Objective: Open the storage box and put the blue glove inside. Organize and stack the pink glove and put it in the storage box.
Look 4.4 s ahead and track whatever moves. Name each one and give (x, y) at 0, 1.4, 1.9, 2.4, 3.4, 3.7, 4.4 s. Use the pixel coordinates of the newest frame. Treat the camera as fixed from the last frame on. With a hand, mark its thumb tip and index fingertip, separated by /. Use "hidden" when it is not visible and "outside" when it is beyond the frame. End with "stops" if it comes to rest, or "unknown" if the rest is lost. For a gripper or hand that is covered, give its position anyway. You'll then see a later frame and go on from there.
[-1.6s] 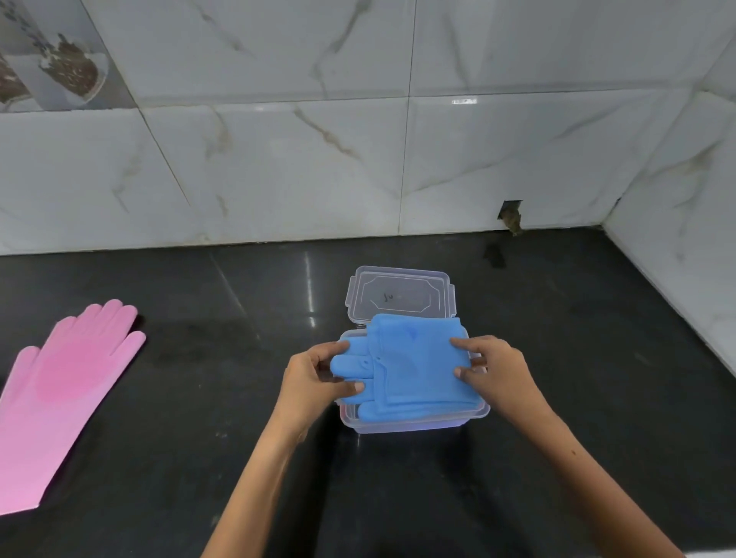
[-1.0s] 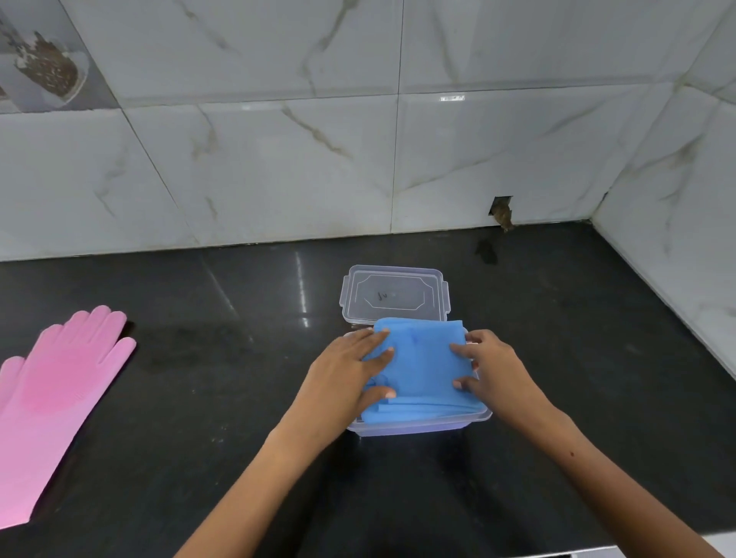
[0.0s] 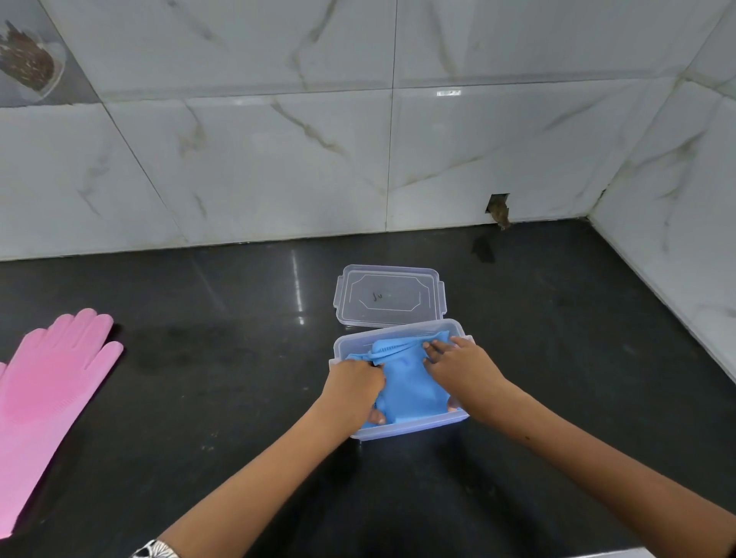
pink silicone glove: (35, 416) (35, 416) (35, 416) (35, 423) (117, 418) (125, 418) (95, 421)
pink silicone glove: outside outside outside outside outside outside (33, 435)
left hand: (383, 410)/(375, 382) (339, 357)/(343, 345) (116, 437)/(123, 425) outside (66, 476)/(71, 459) (74, 474)/(76, 457) outside
right hand: (447, 390)/(421, 347) (394, 364)/(386, 348) (142, 430)/(147, 423) (40, 443)/(69, 411) (166, 388)/(173, 367) (180, 390)/(186, 369) (54, 375)/(63, 388)

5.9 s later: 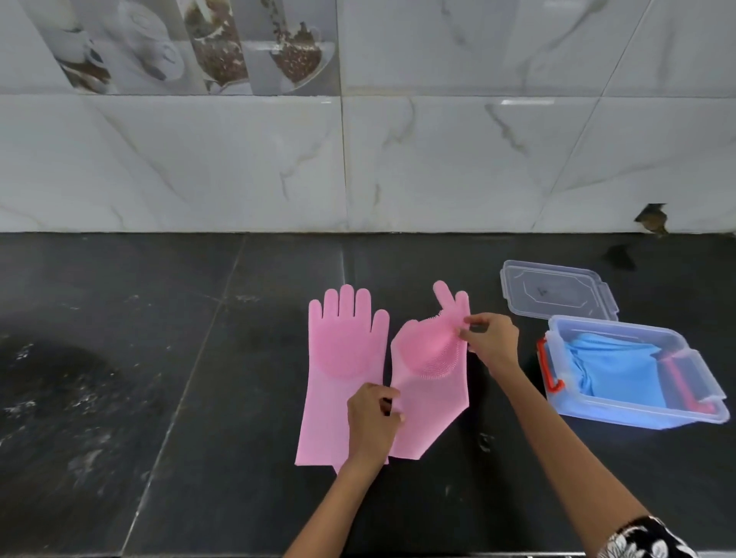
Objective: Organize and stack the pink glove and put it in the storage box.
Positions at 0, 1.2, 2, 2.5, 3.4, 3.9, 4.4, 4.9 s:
pink silicone glove: (430, 370) (447, 381) (448, 383) (443, 382) (442, 381) (445, 384) (450, 384) (456, 390)
left hand: (402, 412)/(398, 392) (423, 414)/(411, 400) (403, 429)/(408, 413) (388, 418)/(386, 406) (366, 457)/(366, 468) (371, 463)/(368, 469) (479, 436)/(467, 426) (516, 440)/(492, 431)
right hand: (457, 329)/(465, 319) (474, 389)/(495, 374) (473, 391)/(481, 385) (478, 392)/(480, 383) (479, 381)/(478, 377) (480, 383)/(483, 379) (483, 332)/(489, 339) (472, 331)/(478, 334)

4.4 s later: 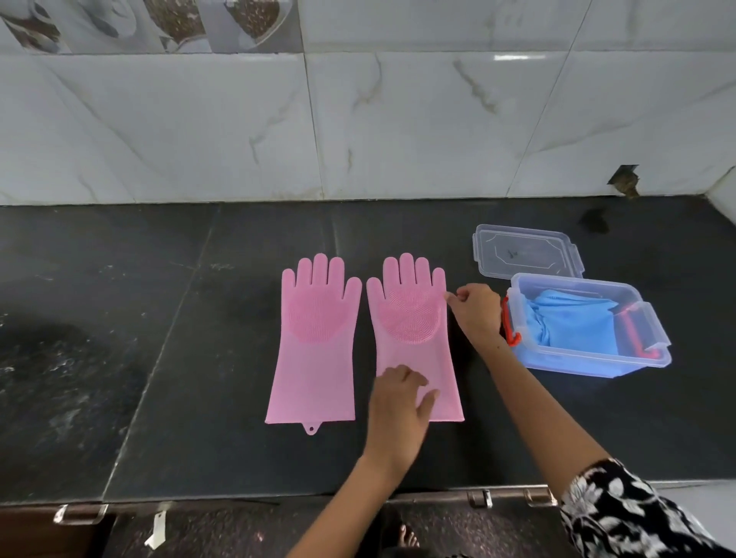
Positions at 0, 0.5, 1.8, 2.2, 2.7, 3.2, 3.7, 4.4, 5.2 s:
pink silicone glove: (315, 342) (315, 342) (315, 342) (313, 338) (314, 344) (313, 345) (316, 345) (315, 340) (318, 320)
pink silicone glove: (412, 339) (412, 341) (311, 334) (309, 333) (311, 340) (311, 341) (314, 341) (312, 336) (319, 316)
left hand: (437, 385)/(427, 377) (474, 389)/(454, 383) (292, 393)/(283, 397) (275, 394)/(279, 397) (268, 400)/(268, 398) (268, 403)/(268, 400) (266, 364)/(287, 347) (329, 279)/(322, 289) (276, 338)/(281, 350)
right hand: (450, 292)/(456, 299) (440, 292)/(447, 296) (343, 308)/(351, 311) (348, 381)/(351, 377) (344, 396)/(348, 393) (340, 402)/(350, 401) (352, 359)/(337, 347) (355, 354)/(343, 347) (361, 328)/(355, 328)

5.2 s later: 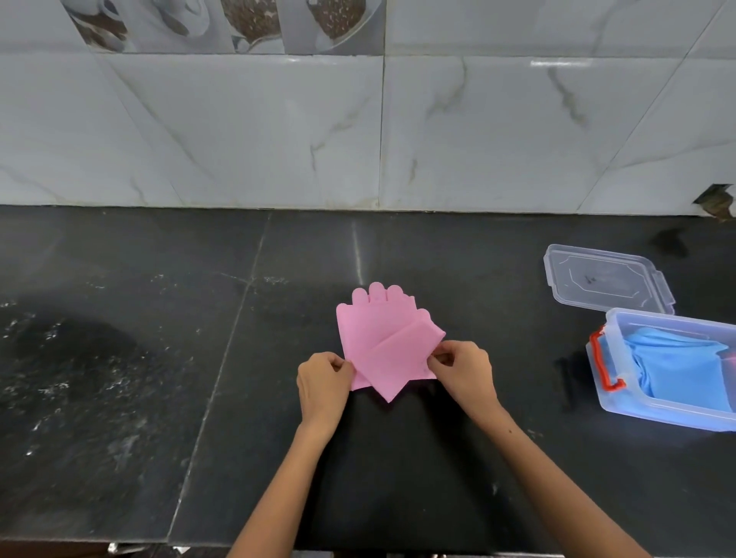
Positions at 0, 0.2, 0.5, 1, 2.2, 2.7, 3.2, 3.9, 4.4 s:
pink silicone glove: (385, 347) (385, 347) (385, 345) (389, 344) (387, 345) (411, 347) (408, 348) (429, 357) (429, 354)
pink silicone glove: (389, 344) (388, 343) (388, 342) (391, 341) (389, 342) (414, 344) (412, 343) (430, 346) (432, 344)
left hand: (343, 367)/(349, 380) (344, 366)/(348, 378) (346, 360)/(348, 379) (360, 360)/(359, 365) (362, 342)/(347, 306) (400, 363)/(365, 356) (356, 323)/(348, 305) (375, 343)/(368, 336) (381, 356)/(384, 327)
right hand: (435, 360)/(427, 359) (421, 339)/(415, 317) (416, 314)/(428, 319) (419, 352)/(426, 353) (417, 368)/(431, 371) (458, 328)/(457, 318) (455, 355)/(459, 361) (469, 338)/(473, 335) (468, 338)/(472, 332)

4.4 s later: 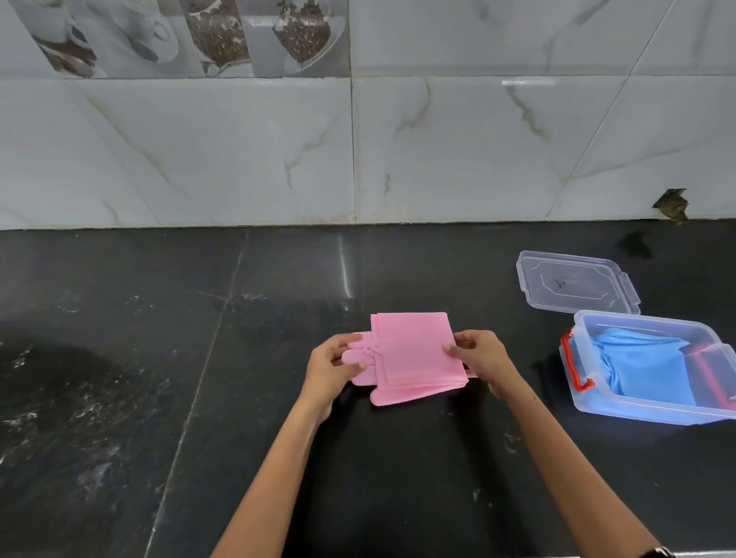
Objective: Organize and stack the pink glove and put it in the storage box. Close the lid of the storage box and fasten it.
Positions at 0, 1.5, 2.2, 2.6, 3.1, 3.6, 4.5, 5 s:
pink silicone glove: (408, 364) (446, 347) (674, 359) (660, 362) (661, 363) (637, 361) (630, 362) (651, 360)
pink silicone glove: (409, 353) (447, 334) (681, 348) (666, 355) (665, 358) (641, 357) (634, 358) (656, 357)
left hand: (359, 368)/(362, 338) (390, 353)/(382, 310) (620, 355)/(616, 316) (614, 368)/(600, 327) (653, 368)/(644, 334) (610, 372)/(606, 330) (608, 367)/(609, 346) (590, 291)/(592, 277)
right hand: (445, 346)/(449, 340) (489, 329)/(490, 313) (728, 353)/(718, 336) (709, 358)/(703, 328) (682, 390)/(666, 332) (698, 406)/(673, 355) (636, 381)/(661, 371) (708, 289)/(700, 293)

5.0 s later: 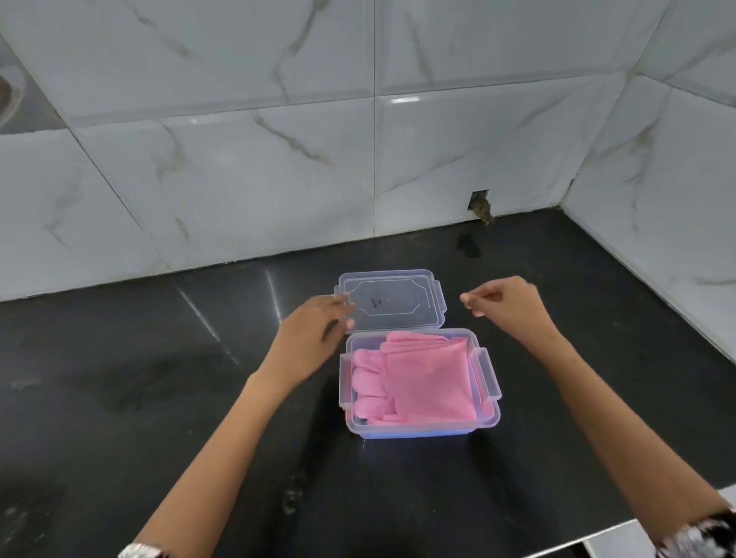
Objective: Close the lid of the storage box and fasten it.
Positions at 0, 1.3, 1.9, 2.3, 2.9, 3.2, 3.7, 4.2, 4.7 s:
clear plastic lid: (391, 299) (426, 344) (418, 374) (418, 375) (419, 376) (419, 376) (417, 377) (415, 377) (354, 365)
clear storage box with red latches: (419, 385) (419, 385) (419, 385) (419, 385) (420, 392) (420, 392) (420, 394) (418, 393) (355, 381)
left hand: (350, 320)/(358, 303) (353, 339)/(360, 321) (355, 371)/(350, 362) (355, 374)/(348, 373) (343, 370)/(343, 391) (346, 360)/(353, 381) (346, 361)/(349, 381) (355, 388)/(347, 345) (291, 392)/(281, 352)
right hand: (462, 297)/(465, 300) (498, 314)/(494, 321) (475, 362)/(477, 362) (475, 361)/(478, 361) (475, 359)/(477, 360) (476, 358)/(475, 360) (481, 376)/(488, 389) (498, 380)/(499, 371) (411, 367)/(423, 335)

